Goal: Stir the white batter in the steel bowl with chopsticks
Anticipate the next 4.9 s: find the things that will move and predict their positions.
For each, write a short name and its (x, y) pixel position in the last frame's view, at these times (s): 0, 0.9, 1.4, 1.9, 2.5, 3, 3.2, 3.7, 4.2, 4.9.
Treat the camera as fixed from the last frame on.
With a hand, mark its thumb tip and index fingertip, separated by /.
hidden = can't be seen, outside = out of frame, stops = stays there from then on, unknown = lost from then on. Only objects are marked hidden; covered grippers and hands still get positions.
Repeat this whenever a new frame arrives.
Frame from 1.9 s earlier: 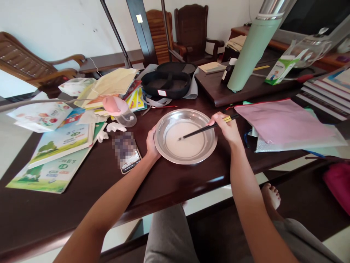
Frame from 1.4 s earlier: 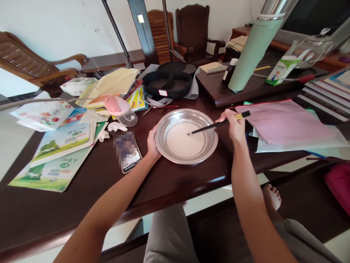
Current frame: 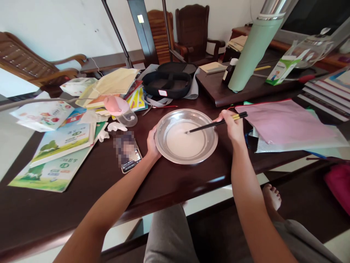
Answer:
black chopsticks with gold bands: (216, 123) (212, 130) (209, 125) (218, 127) (212, 124) (218, 127) (210, 125) (216, 128) (209, 129) (209, 129)
right hand: (222, 111)/(218, 123) (219, 114)/(215, 126) (217, 114)/(214, 124) (223, 110)/(218, 124) (218, 112)/(215, 123) (223, 111)/(218, 124) (217, 113)/(215, 124) (221, 112)/(217, 125) (215, 116)/(212, 127) (215, 116)/(213, 127)

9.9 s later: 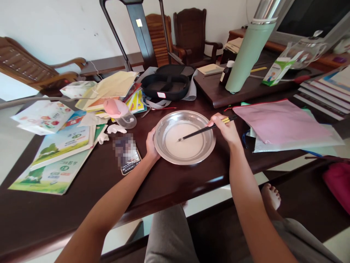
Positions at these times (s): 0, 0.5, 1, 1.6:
black chopsticks with gold bands: (207, 129) (216, 127) (207, 131) (217, 128)
right hand: (214, 117)/(212, 127) (220, 112)/(216, 125) (212, 118)/(211, 128) (222, 112)/(217, 126)

